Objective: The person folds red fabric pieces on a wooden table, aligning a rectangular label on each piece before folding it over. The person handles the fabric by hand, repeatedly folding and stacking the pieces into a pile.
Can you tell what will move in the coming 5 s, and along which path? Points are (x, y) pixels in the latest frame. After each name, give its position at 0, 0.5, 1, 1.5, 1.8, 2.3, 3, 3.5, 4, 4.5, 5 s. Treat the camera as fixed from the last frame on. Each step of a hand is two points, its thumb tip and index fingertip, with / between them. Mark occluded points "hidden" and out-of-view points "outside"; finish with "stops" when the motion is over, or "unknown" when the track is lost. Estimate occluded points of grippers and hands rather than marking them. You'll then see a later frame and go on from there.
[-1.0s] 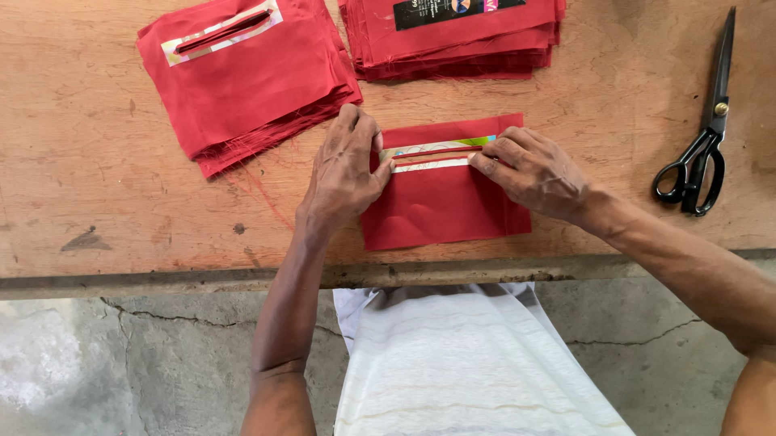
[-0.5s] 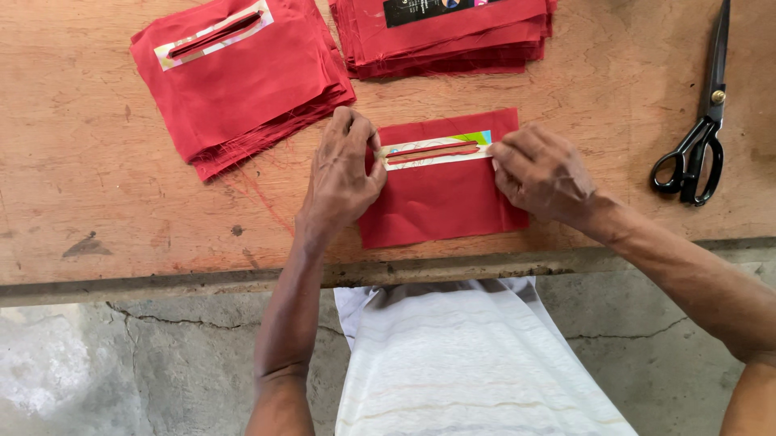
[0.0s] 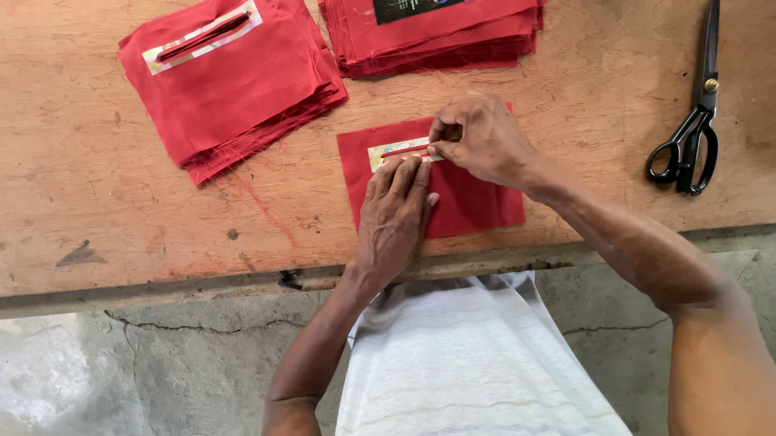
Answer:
red fabric piece with a slit white-and-green label: (432, 177) (432, 173) (438, 185) (439, 160) (440, 164) (440, 169) (432, 173) (435, 170) (430, 177) (433, 175) (408, 204)
left hand: (434, 191)/(425, 157) (423, 194)/(413, 162) (372, 168)/(352, 159) (375, 150)/(352, 138) (377, 150)/(372, 130) (390, 153)/(376, 143) (383, 146)/(352, 146) (371, 142)/(353, 141) (372, 148)/(347, 142) (381, 153)/(349, 142) (370, 213)/(356, 93)
right hand: (438, 146)/(440, 144) (478, 139)/(483, 138) (493, 159)/(495, 134) (504, 136)/(515, 102) (502, 140)/(509, 104) (498, 142)/(503, 107) (492, 149)/(496, 115) (493, 148)/(497, 112) (494, 150)/(499, 102) (498, 143)/(501, 101) (454, 161)/(456, 108)

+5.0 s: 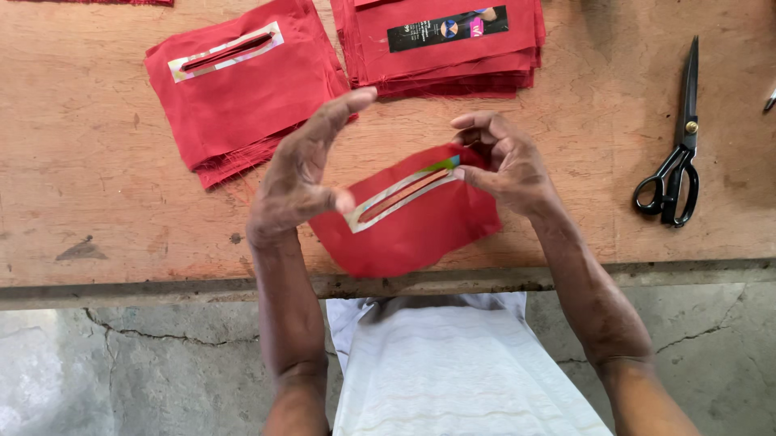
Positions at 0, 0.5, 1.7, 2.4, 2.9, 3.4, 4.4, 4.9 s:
red fabric piece with a slit white-and-green label: (407, 212) (409, 207) (411, 210) (415, 212) (441, 208) (447, 178) (310, 74) (246, 70)
left hand: (378, 210)/(370, 103) (426, 173)/(431, 162) (430, 176)/(439, 166) (437, 186)/(436, 177) (434, 211)/(426, 200) (395, 182)/(392, 172) (269, 102)/(193, 28) (202, 91)/(148, 37)
right hand: (452, 174)/(455, 125) (466, 150)/(481, 123) (439, 165)/(458, 127) (439, 174)/(447, 138) (468, 171)/(472, 140) (512, 156)/(508, 128) (526, 145)/(509, 143) (505, 159)/(503, 147)

